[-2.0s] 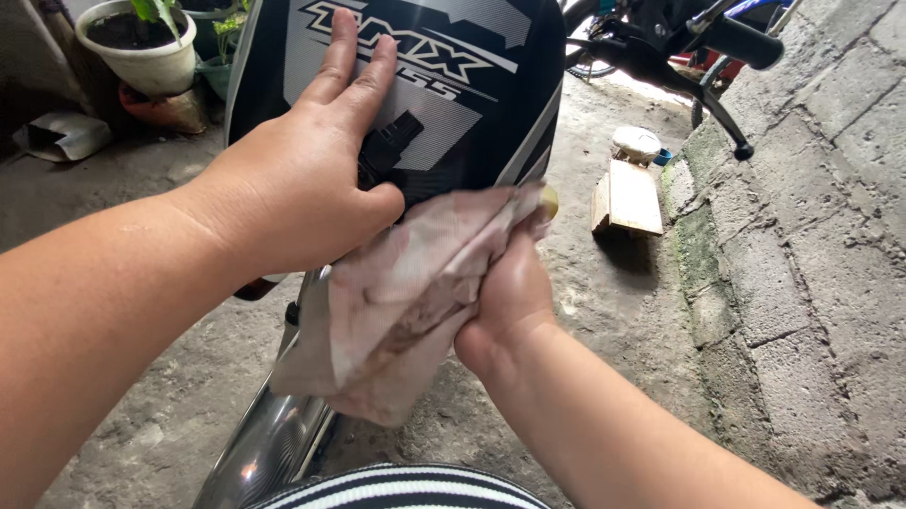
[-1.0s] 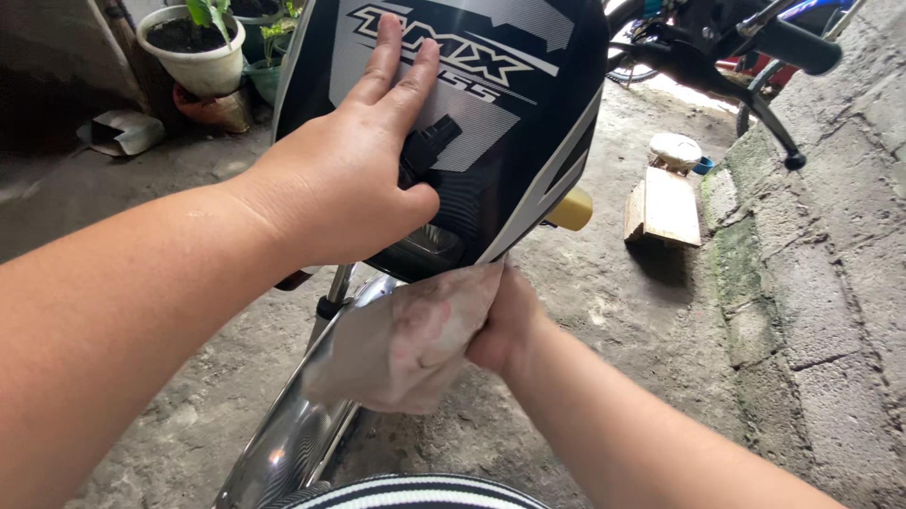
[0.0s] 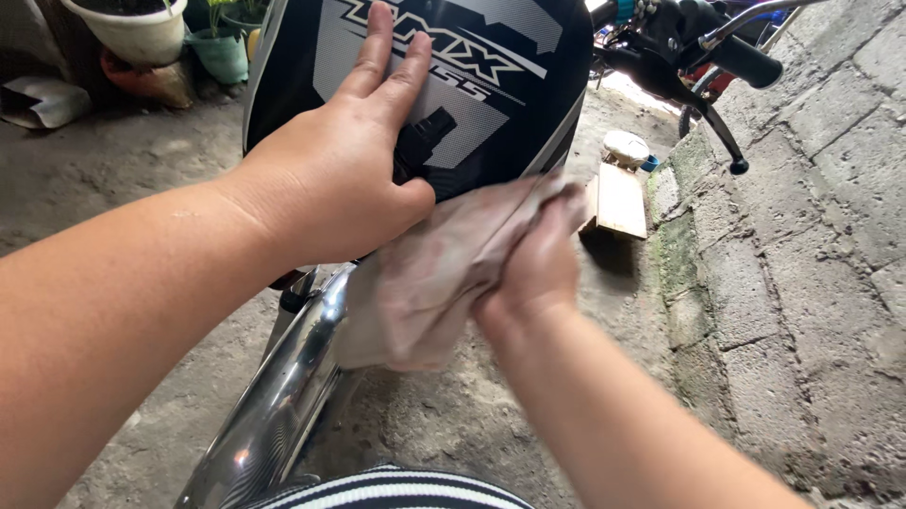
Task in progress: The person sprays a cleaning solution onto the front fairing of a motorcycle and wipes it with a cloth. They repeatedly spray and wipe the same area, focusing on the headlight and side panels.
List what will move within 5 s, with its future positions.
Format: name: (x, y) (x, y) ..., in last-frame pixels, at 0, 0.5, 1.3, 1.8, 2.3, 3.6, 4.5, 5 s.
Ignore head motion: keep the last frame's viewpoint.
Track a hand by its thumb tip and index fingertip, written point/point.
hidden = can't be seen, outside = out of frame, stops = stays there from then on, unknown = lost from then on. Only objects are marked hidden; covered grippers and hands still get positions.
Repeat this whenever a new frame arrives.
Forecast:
pale pink cloth: (442, 269) (468, 251) (437, 311) (433, 317) (456, 305) (568, 96) (479, 316) (548, 333)
brown spray bottle with black nozzle: (357, 201) (362, 197) (381, 209) (387, 206) (367, 202) (381, 202) (430, 256) (594, 212)
left hand: (410, 196)/(420, 22) (406, 186)/(409, 16) (417, 196)/(435, 23) (425, 199)/(449, 28) (415, 194)/(413, 29) (432, 187)/(410, 13) (494, 204)/(463, 165) (615, 162)/(617, 101)
right hand: (576, 184)/(499, 174) (582, 158)/(521, 153) (505, 202)/(454, 206) (502, 208)/(437, 212) (510, 200)/(463, 201) (525, 79)/(529, 4) (492, 341)/(481, 326) (558, 291)/(538, 276)

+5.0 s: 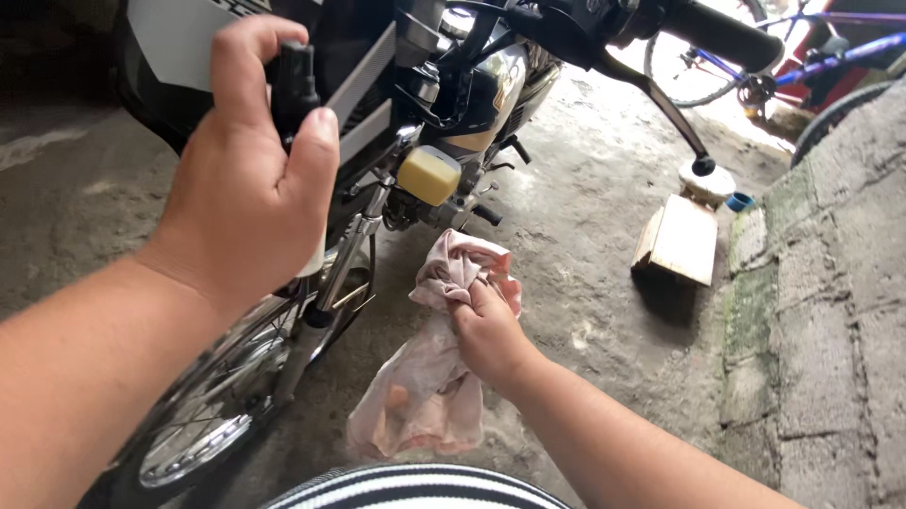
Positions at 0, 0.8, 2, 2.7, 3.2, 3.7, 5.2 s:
pale pink cloth: (436, 346) (458, 343) (286, 298) (278, 289) (230, 288) (303, 100) (255, 82)
brown spray bottle with black nozzle: (294, 170) (329, 291) (116, 130) (98, 132) (99, 128) (90, 140) (44, 197)
left hand: (320, 116)/(285, 40) (369, 258)/(377, 211) (166, 94)/(115, 5) (157, 111)/(123, 35) (154, 104)/(117, 36) (125, 98)/(93, 57) (78, 150)/(62, 119)
right hand: (454, 302)/(440, 283) (479, 298)/(462, 293) (371, 185)/(323, 172) (396, 174)/(365, 173) (360, 174)/(311, 171) (231, 88)/(244, 43) (201, 132)/(193, 122)

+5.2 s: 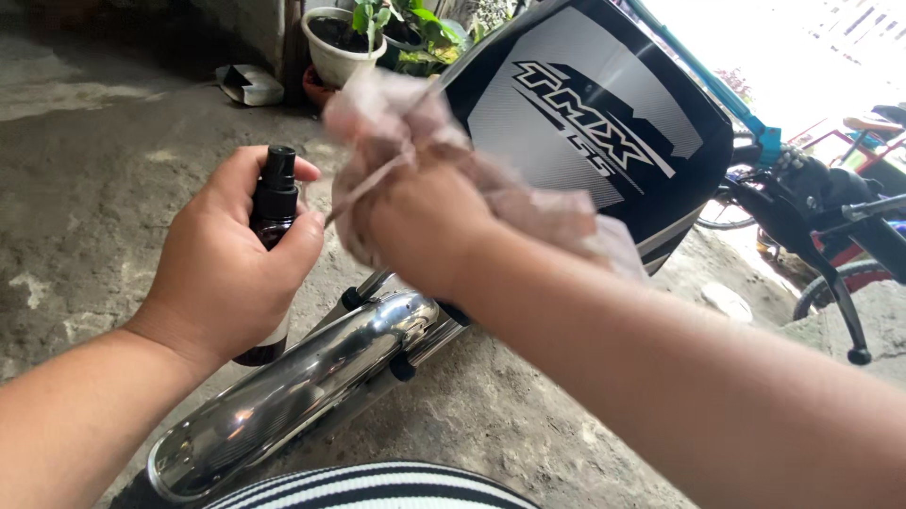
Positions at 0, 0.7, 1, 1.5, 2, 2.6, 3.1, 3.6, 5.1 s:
pale pink cloth: (453, 177) (484, 257) (633, 213) (643, 201) (626, 223) (666, 231) (611, 359) (503, 359) (559, 347)
brown spray bottle with black nozzle: (269, 254) (331, 247) (349, 257) (416, 286) (521, 230) (529, 235) (515, 246) (499, 242) (481, 250)
left hand: (316, 220)/(304, 183) (378, 218)/(370, 182) (402, 232)/(391, 198) (466, 255)/(445, 220) (574, 197)/(554, 156) (589, 219)/(562, 147) (567, 236)/(545, 164) (558, 231)/(536, 178) (551, 232)/(519, 189)
right hand: (391, 207)/(379, 191) (465, 296)/(453, 249) (640, 219)/(683, 152) (610, 93)/(607, 81) (594, 110)/(583, 92) (675, 268)/(695, 216) (645, 341)/(639, 296) (587, 291)/(552, 288) (567, 307)/(557, 273)

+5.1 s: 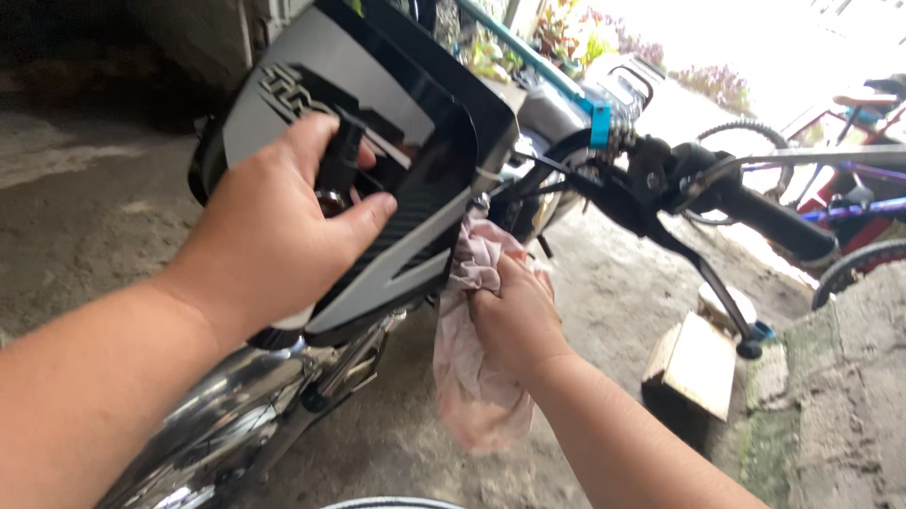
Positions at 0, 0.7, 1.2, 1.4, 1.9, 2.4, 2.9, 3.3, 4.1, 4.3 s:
pale pink cloth: (481, 332) (476, 298) (471, 152) (460, 138) (455, 134) (471, 190) (531, 198) (502, 208) (507, 198) (516, 197)
brown spray bottle with black nozzle: (311, 233) (297, 203) (278, 211) (274, 213) (275, 215) (274, 219) stops
left hand: (386, 205)/(351, 166) (385, 160)/(355, 149) (350, 143)/(325, 123) (345, 149)/(326, 126) (340, 142)/(320, 126) (337, 150)/(317, 127) (331, 153)/(305, 132) (333, 156)/(309, 124) (329, 163)/(319, 152) (332, 164)/(320, 153)
right hand: (482, 289)/(475, 255) (498, 265)/(485, 223) (421, 148)/(403, 63) (391, 127)/(369, 66) (436, 226)/(411, 152) (464, 141)/(433, 75) (576, 108)/(572, 38) (457, 125)/(413, 93) (501, 145)/(454, 122) (501, 130)/(453, 119)

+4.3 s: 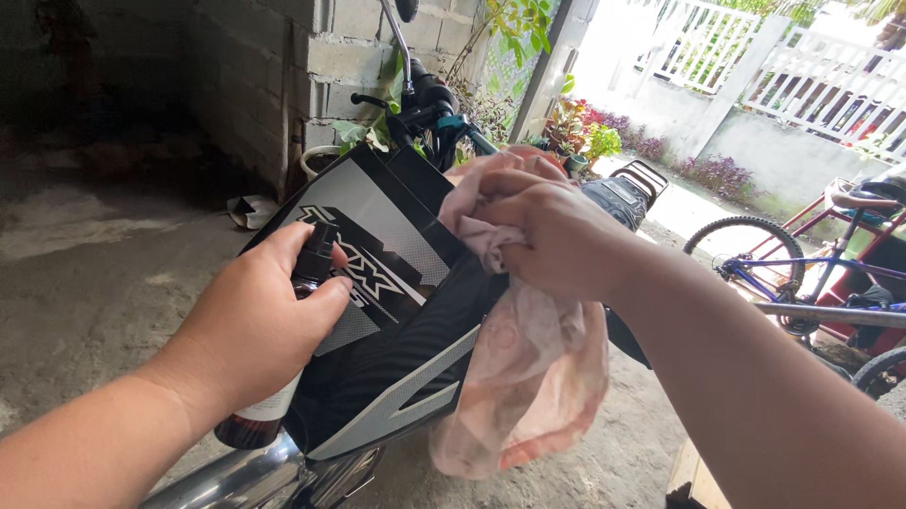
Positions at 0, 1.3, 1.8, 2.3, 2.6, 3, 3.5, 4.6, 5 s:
pale pink cloth: (521, 311) (502, 295) (546, 322) (532, 301) (535, 297) (562, 302) (500, 305) (560, 364) (610, 432)
brown spray bottle with black nozzle: (283, 339) (278, 341) (274, 338) (282, 335) (283, 332) (272, 328) (265, 335) (253, 328) (243, 326)
left hand: (344, 281)/(335, 265) (341, 280)/(333, 265) (338, 275)/(331, 270) (348, 270)/(342, 256) (343, 275)/(335, 265) (335, 265)/(328, 260) (329, 268)/(322, 260) (312, 270)/(305, 265) (309, 272)/(302, 267)
right hand: (507, 247)/(462, 236) (442, 150)/(418, 146) (514, 212)/(512, 226) (457, 186)/(447, 156) (440, 167)/(431, 155) (545, 220)/(507, 207) (484, 244)/(455, 198) (569, 308)/(559, 277) (640, 414)/(642, 360)

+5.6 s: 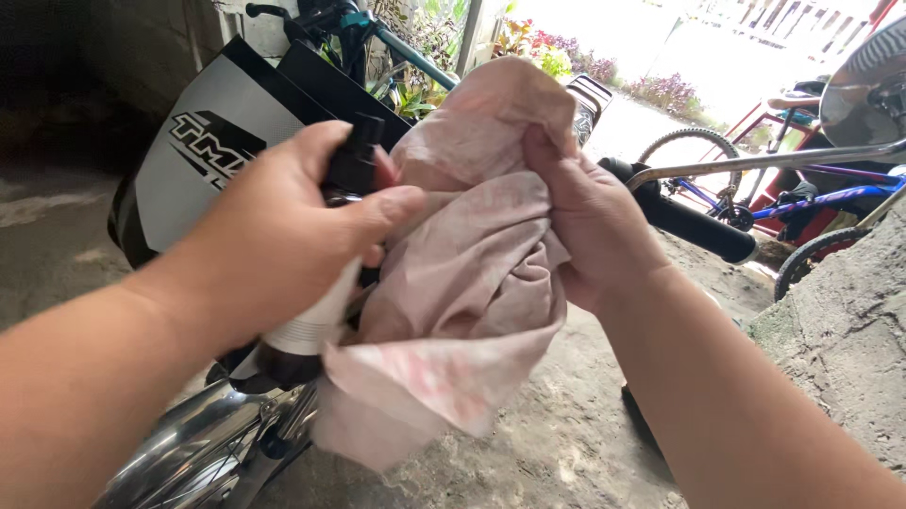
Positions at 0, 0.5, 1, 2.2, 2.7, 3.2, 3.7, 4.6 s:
pale pink cloth: (460, 269) (542, 293) (578, 170) (615, 192) (555, 184) (540, 204) (582, 240) (539, 167)
brown spray bottle with black nozzle: (319, 262) (446, 270) (492, 235) (452, 281) (348, 200) (320, 203) (314, 202) (318, 208)
left hand: (407, 203)/(371, 167) (538, 202)/(498, 172) (555, 147)/(528, 147) (549, 226)/(517, 225) (432, 154)/(406, 123) (402, 165)/(381, 162) (401, 164)/(384, 173) (402, 163)/(384, 171)
right hand: (545, 137)/(510, 138) (608, 159)/(547, 171) (646, 245)/(529, 240) (599, 181)/(598, 145) (525, 230)/(533, 139) (538, 242)/(480, 198) (560, 264)/(532, 219) (538, 222)/(524, 137)

